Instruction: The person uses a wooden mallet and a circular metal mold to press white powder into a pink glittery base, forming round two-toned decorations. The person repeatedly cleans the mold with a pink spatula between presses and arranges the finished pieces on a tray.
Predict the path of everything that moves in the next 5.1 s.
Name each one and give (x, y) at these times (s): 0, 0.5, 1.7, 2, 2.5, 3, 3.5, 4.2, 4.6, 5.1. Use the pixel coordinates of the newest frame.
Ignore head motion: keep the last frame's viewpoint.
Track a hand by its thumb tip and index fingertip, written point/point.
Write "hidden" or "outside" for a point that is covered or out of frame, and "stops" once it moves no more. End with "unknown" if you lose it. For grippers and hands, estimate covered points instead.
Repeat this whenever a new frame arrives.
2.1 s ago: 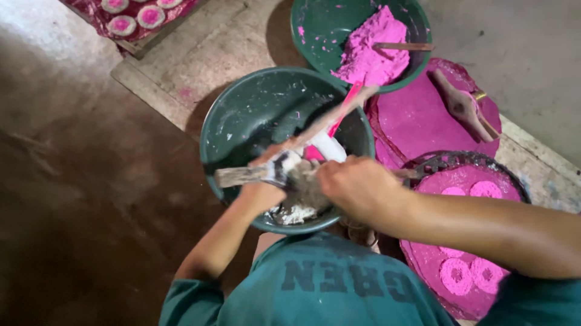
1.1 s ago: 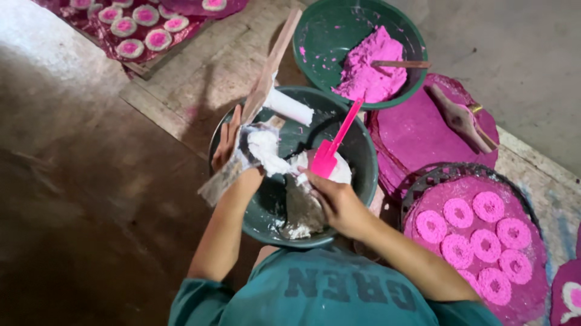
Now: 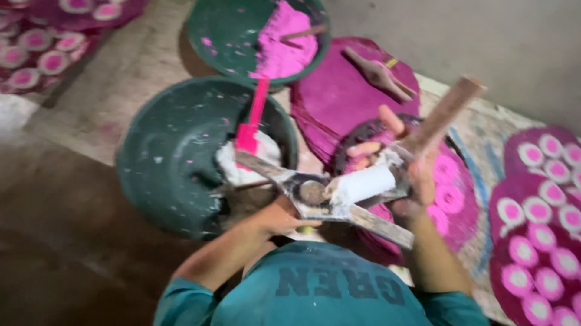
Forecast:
wooden dough press with brass cylinder: (331, 190) (478, 235) (425, 169) (436, 174) (454, 184) (476, 201) (485, 223) (529, 218) (518, 208) (495, 168)
left hand: (328, 222)/(339, 195) (464, 260)/(472, 221) (375, 115)/(388, 122) (393, 116)/(406, 120) (411, 124)/(423, 134) (436, 138)/(446, 143) (445, 158)/(455, 169) (496, 144)/(505, 160) (486, 139)/(498, 156) (462, 100)/(471, 117)
right hand: (414, 168)/(389, 110) (492, 256)/(534, 228) (450, 188)/(443, 210) (460, 196)/(436, 205) (477, 207)/(470, 224) (507, 227)/(476, 245) (512, 249)/(497, 273) (554, 246)/(536, 270) (541, 236)/(528, 258) (517, 191)/(507, 212)

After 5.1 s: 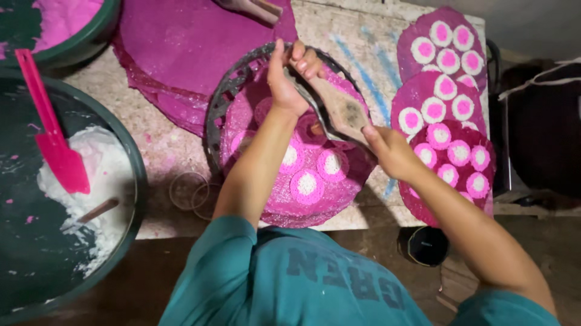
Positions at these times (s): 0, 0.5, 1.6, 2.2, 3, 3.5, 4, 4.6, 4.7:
wooden dough press with brass cylinder: (340, 113) (315, 103) (318, 70) (319, 62) (353, 87) (374, 94) (321, 180) outside outside
left hand: (278, 38)/(294, 59) (251, 25)/(269, 46) outside/(266, 3) outside/(279, 8) (309, 17)/(316, 34) (362, 56)/(364, 22) (354, 223)/(363, 203) outside (100, 313)/(110, 293)
right hand: (368, 130)/(368, 150) (345, 119)/(347, 134) (350, 86)/(354, 113) (346, 79)/(346, 92) (377, 101)/(379, 121) (411, 118)/(390, 145) (366, 223)/(365, 192) outside outside

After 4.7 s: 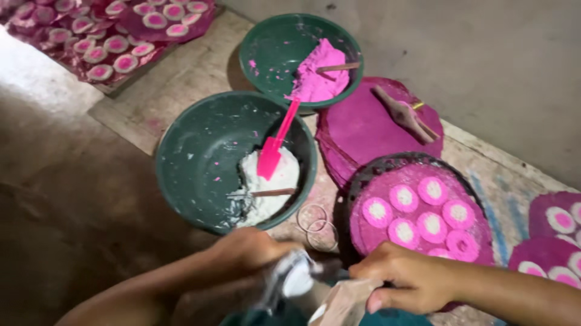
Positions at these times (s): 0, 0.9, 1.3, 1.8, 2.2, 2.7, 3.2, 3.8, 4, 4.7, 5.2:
wooden dough press with brass cylinder: (318, 292) (170, 180) (170, 185) (170, 174) (217, 184) (221, 179) (214, 176) (193, 142) (180, 131) (167, 120) (412, 283)
small wooden spatula: (268, 193) (258, 190) (266, 199) (271, 222) (249, 189) (241, 187) (244, 175) (223, 142) (244, 177) (243, 196) (260, 211)
left hand: (288, 258)/(294, 251) (192, 183)/(183, 172) (194, 181)/(183, 173) (194, 175)/(178, 162) (237, 198)/(235, 170) (232, 198)/(225, 160) (224, 184)/(222, 164) (200, 145)/(186, 129) (192, 139)/(178, 119) (187, 143)/(187, 135) (378, 296)/(387, 274)
right hand: (371, 307)/(374, 294) (258, 191)/(255, 184) (278, 201)/(261, 188) (289, 222)/(267, 212) (258, 190)/(247, 182) (247, 193)/(248, 187) (266, 180)/(251, 167) (231, 166)/(217, 138) (251, 190)/(239, 169) (254, 203)/(246, 177) (496, 312)/(510, 255)

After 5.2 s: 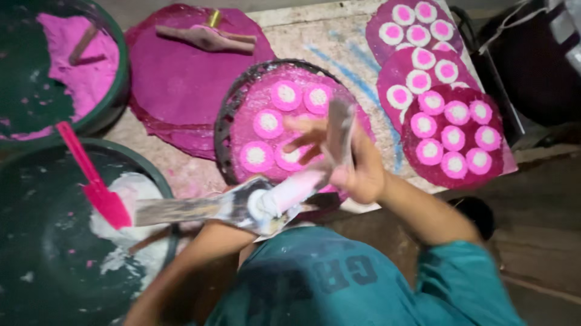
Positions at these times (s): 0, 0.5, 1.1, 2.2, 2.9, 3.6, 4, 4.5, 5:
wooden dough press with brass cylinder: (272, 201) (378, 161) (386, 94) (239, 56) (182, 81) stops
round pink mesh mat with pink-and-white dough rounds: (295, 131) (295, 131) (295, 131) (295, 131) (295, 131) (303, 140) (307, 137) (304, 138) (302, 135)
left hand: (277, 222)/(273, 195) (404, 178)/(408, 162) (328, 39)/(340, 38) (168, 163)/(165, 141) (255, 202)/(258, 196) (259, 173)/(253, 168) (275, 176)/(251, 163) (282, 184)/(258, 166) (285, 180)/(275, 171)
right hand: (326, 174)/(307, 115) (439, 163)/(434, 104) (424, 83)/(412, 116) (275, 71)/(266, 101) (214, 123)/(220, 86) (355, 102)/(356, 93) (357, 94)/(359, 92) (351, 95)/(351, 94) (337, 89)/(337, 88)

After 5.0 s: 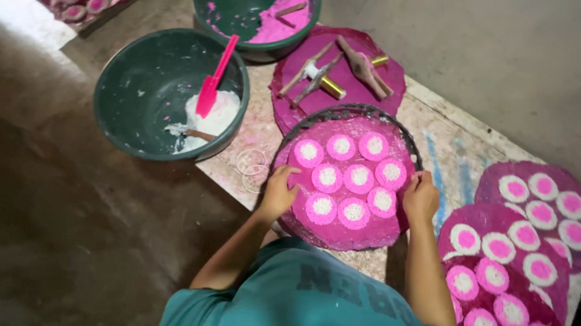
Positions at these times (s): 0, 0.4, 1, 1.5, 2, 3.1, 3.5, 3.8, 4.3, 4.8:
wooden dough press with brass cylinder: (316, 76) (316, 76) (316, 76) (316, 76) (316, 76) (379, 132) (316, 167) (322, 147) (321, 149) (311, 146)
round pink mesh mat with pink-and-white dough rounds: (350, 179) (366, 183) (534, 185) (513, 189) (480, 168) stops
thin white ring mold: (251, 161) (251, 161) (251, 161) (251, 161) (251, 161) (296, 153) (294, 151) stops
left hand: (298, 185)/(298, 171) (320, 169)/(323, 144) (487, 150)/(507, 125) (403, 152)/(417, 131) (246, 161)/(243, 160) (287, 164)/(293, 151) (258, 81)/(297, 85) (268, 84)/(278, 89) (276, 97)/(282, 102) (265, 86)/(274, 96)
right hand: (412, 175)/(415, 175) (433, 172)/(433, 171) outside (562, 207)/(569, 202) (330, 99)/(333, 96) (355, 172)/(354, 153) (335, 186)/(321, 205) (341, 146)/(338, 182) (329, 147)/(337, 174) (318, 146)/(323, 167)

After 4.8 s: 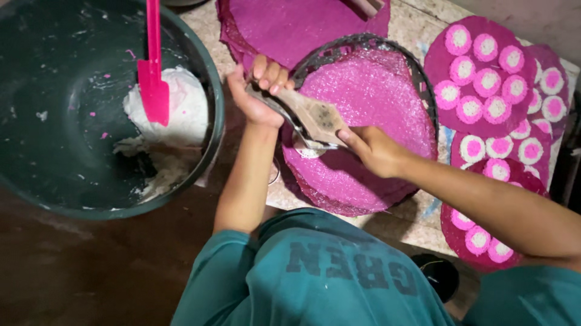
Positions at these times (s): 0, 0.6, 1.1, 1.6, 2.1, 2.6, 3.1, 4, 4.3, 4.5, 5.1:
wooden dough press with brass cylinder: (316, 120) (441, 112) (450, 118) (345, 89) (338, 86) (334, 87) (438, 94) (410, 224) (393, 239) (308, 226) (54, 161)
thin white ring mold: (310, 142) (313, 138) (328, 97) (326, 99) (324, 101) (324, 101) (321, 100) (352, 85) stops
left hand: (239, 66)/(257, 78) (317, 163)/(306, 109) (333, 117)/(325, 58) (290, 22)/(303, 38) (284, 32)/(291, 49) (291, 26)/(293, 45) (333, 121)/(308, 71) (455, 272)/(452, 257) (396, 273)/(398, 257) (303, 247)/(314, 226) outside/(33, 186)
right hand: (341, 131)/(344, 146) (473, 149)/(423, 153) (477, 157)/(420, 154) (382, 93)/(376, 123) (367, 89)/(375, 109) (362, 94)/(364, 107) (468, 124)/(435, 144) (468, 268)/(477, 234) (450, 265)/(452, 247) (366, 225)/(369, 211) outside

